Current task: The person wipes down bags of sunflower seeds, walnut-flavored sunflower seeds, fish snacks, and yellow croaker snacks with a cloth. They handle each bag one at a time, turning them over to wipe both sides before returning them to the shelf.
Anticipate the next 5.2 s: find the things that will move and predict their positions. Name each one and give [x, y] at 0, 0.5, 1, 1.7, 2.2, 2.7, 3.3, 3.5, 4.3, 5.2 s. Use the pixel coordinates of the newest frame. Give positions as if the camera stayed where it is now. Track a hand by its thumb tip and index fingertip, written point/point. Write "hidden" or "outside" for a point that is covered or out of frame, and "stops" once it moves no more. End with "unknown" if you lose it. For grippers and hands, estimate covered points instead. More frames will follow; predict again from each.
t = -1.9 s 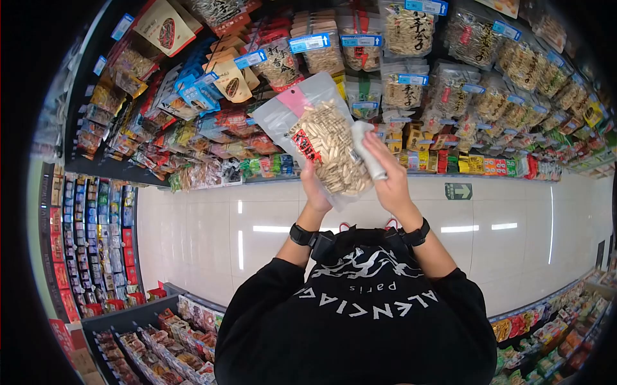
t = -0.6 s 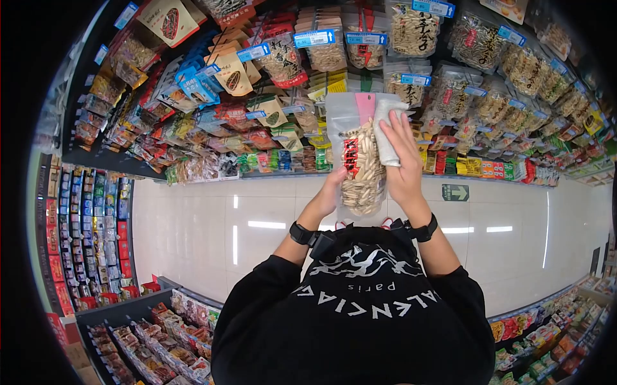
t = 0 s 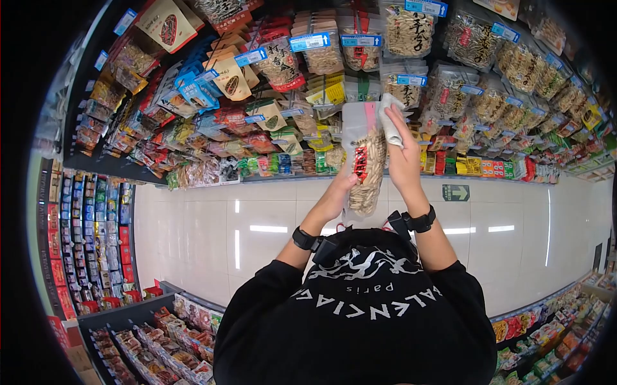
white wiping cloth: [391, 120] [374, 120] [339, 175] [378, 153] [365, 170] [405, 174] [421, 177] [417, 170] hidden [386, 88]
clear sunflower seed bag with red stripe: [363, 159] [359, 159] [326, 137] [336, 140] [315, 140] [329, 145] [364, 121] [359, 121] [377, 104] [371, 76]
left hand: [355, 173]/[363, 156] [350, 171]/[366, 163] [314, 156]/[338, 149] [319, 152]/[345, 141] [316, 147]/[330, 133] [344, 158]/[330, 141] [400, 144]/[363, 123] [395, 139]/[375, 120] [358, 107]/[356, 92] [358, 65]/[352, 56]
right hand: [390, 135]/[386, 110] [379, 135]/[369, 112] [348, 193]/[327, 182] [381, 168]/[373, 145] [377, 185]/[360, 172] [401, 179]/[397, 150] [414, 160]/[406, 140] [407, 149]/[398, 140] [368, 103]/[370, 97] [371, 81]/[374, 78]

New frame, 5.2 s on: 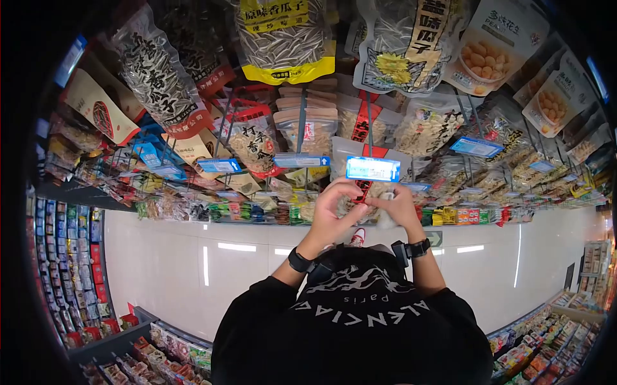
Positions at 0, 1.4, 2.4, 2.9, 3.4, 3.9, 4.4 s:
white wiping cloth: [386, 212] [381, 199] [337, 187] [336, 225] [351, 245] [342, 315] [294, 358]
clear sunflower seed bag with red stripe: [366, 173] [367, 144] [366, 138] stops
tan-topped sunflower seed bag: [307, 137] [307, 137] [311, 148] [305, 192] [294, 229] [318, 300] [325, 305]
left hand: [363, 208]/[358, 197] [355, 196]/[353, 178] [306, 168]/[290, 149] [306, 222]/[305, 197] [297, 260]/[298, 243] [319, 328]/[323, 311] [310, 351]/[306, 327]
right hand: [370, 202]/[374, 192] [378, 173]/[387, 159] [321, 164]/[329, 149] [317, 211]/[316, 205] [365, 230]/[354, 223] [342, 321]/[343, 316] [300, 362]/[284, 361]

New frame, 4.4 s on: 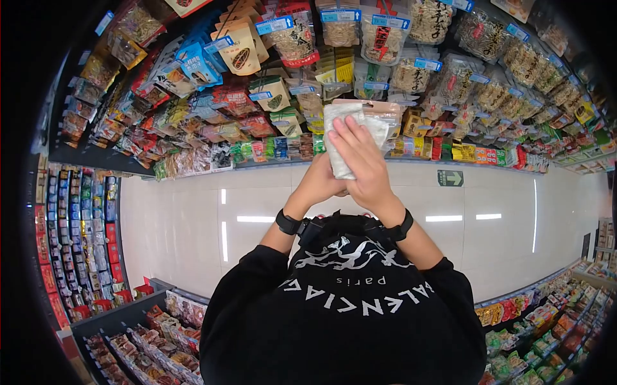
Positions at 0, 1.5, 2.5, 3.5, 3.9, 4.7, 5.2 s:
white wiping cloth: [345, 138] [330, 166] [312, 176] [310, 176] [324, 161] [335, 132] [365, 118]
tan-topped sunflower seed bag: [368, 130] [288, 132] [288, 128] [283, 130] [280, 139] [315, 155] [328, 166]
left hand: [356, 179]/[351, 146] [278, 143]/[293, 133] [271, 135]/[294, 126] [266, 150]/[310, 128] [262, 152]/[312, 129] [293, 158]/[330, 154] [313, 167]/[339, 154]
right hand: [349, 161]/[334, 130] [339, 183]/[318, 167] [320, 195]/[293, 182] [311, 194]/[302, 174] [324, 180]/[312, 156] [341, 149]/[333, 124] [354, 133]/[366, 105]

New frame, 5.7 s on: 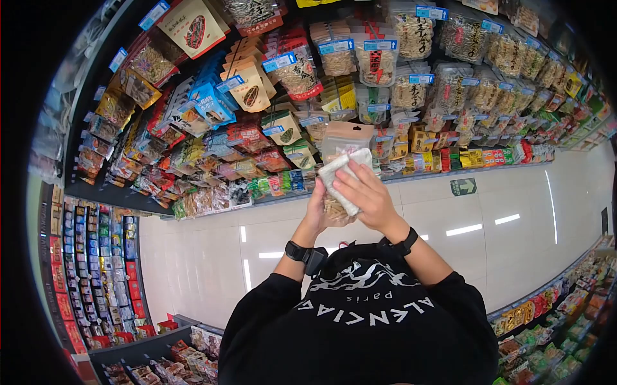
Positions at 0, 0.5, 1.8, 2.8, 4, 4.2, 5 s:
white wiping cloth: [345, 178] [375, 153] [383, 172] [375, 123] hidden hidden [363, 78]
tan-topped sunflower seed bag: [345, 168] [352, 176] [344, 140] [348, 97] [343, 65] [341, 67] [338, 54]
left hand: [314, 177]/[341, 170] [327, 178]/[361, 175] [336, 143]/[341, 134] [340, 104]/[325, 92] [326, 61]/[321, 56] [327, 60]/[323, 56] [340, 79]/[336, 73]
right hand: [348, 196]/[336, 179] [379, 169]/[373, 146] [392, 175]/[382, 168] [360, 112]/[357, 108] [347, 72]/[347, 70] [347, 74]/[348, 74] [352, 64]/[354, 63]

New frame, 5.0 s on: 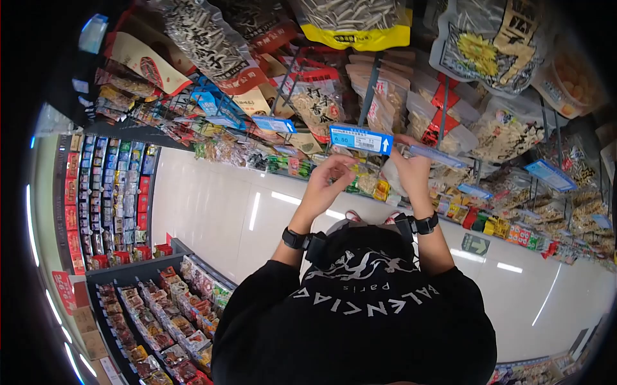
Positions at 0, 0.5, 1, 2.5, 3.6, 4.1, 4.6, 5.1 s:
white wiping cloth: [393, 175] [349, 175] [316, 175] [311, 161] [309, 165] [319, 163] [311, 173] [328, 148]
left hand: [355, 177]/[355, 162] [347, 165]/[348, 154] [309, 158]/[316, 154] [306, 154]/[309, 146] [305, 169]/[305, 148] [304, 167]/[309, 157] [295, 164]/[301, 167] [299, 137]/[297, 127]
right hand: [388, 146]/[395, 138] [358, 157]/[358, 147] [332, 169]/[326, 149] [322, 162]/[332, 151] [325, 166]/[324, 158] [330, 167]/[329, 153] [320, 162]/[319, 152] [331, 143]/[341, 128]

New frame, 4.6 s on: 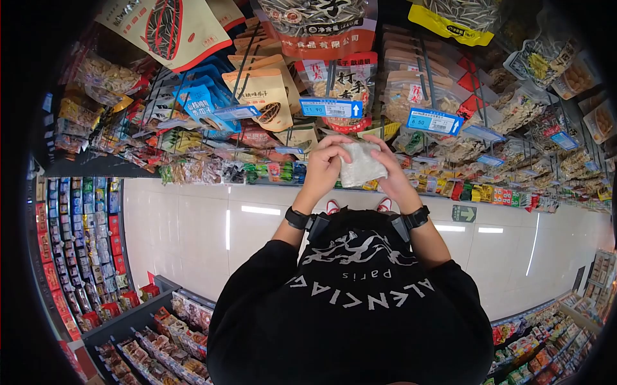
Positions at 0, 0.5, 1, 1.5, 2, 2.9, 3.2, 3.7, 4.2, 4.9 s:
white wiping cloth: [362, 164] [363, 137] [365, 153] [363, 190] [330, 247] [351, 327] [373, 310] [374, 319] [363, 329] [336, 336]
red-trimmed sunflower seed bag with black lettering: [339, 91] [339, 91] [327, 122] [301, 156] [341, 246] [359, 334] [347, 343] [341, 357] [344, 359] [326, 344]
left hand: [339, 157]/[349, 159] [329, 128]/[323, 117] [333, 155]/[327, 130] [318, 201]/[323, 167] [342, 263]/[339, 224] [349, 324]/[348, 295] [345, 328]/[341, 300] [340, 340]/[336, 314] [347, 339]/[341, 312] [308, 318]/[320, 298]
right hand: [374, 150]/[366, 141] [369, 131]/[372, 115] [367, 145]/[367, 137] [369, 180]/[374, 170] [334, 259]/[318, 247] [353, 330]/[351, 324] [367, 311]/[371, 303] [370, 321]/[375, 313] [362, 331]/[361, 327] [335, 340]/[327, 337]

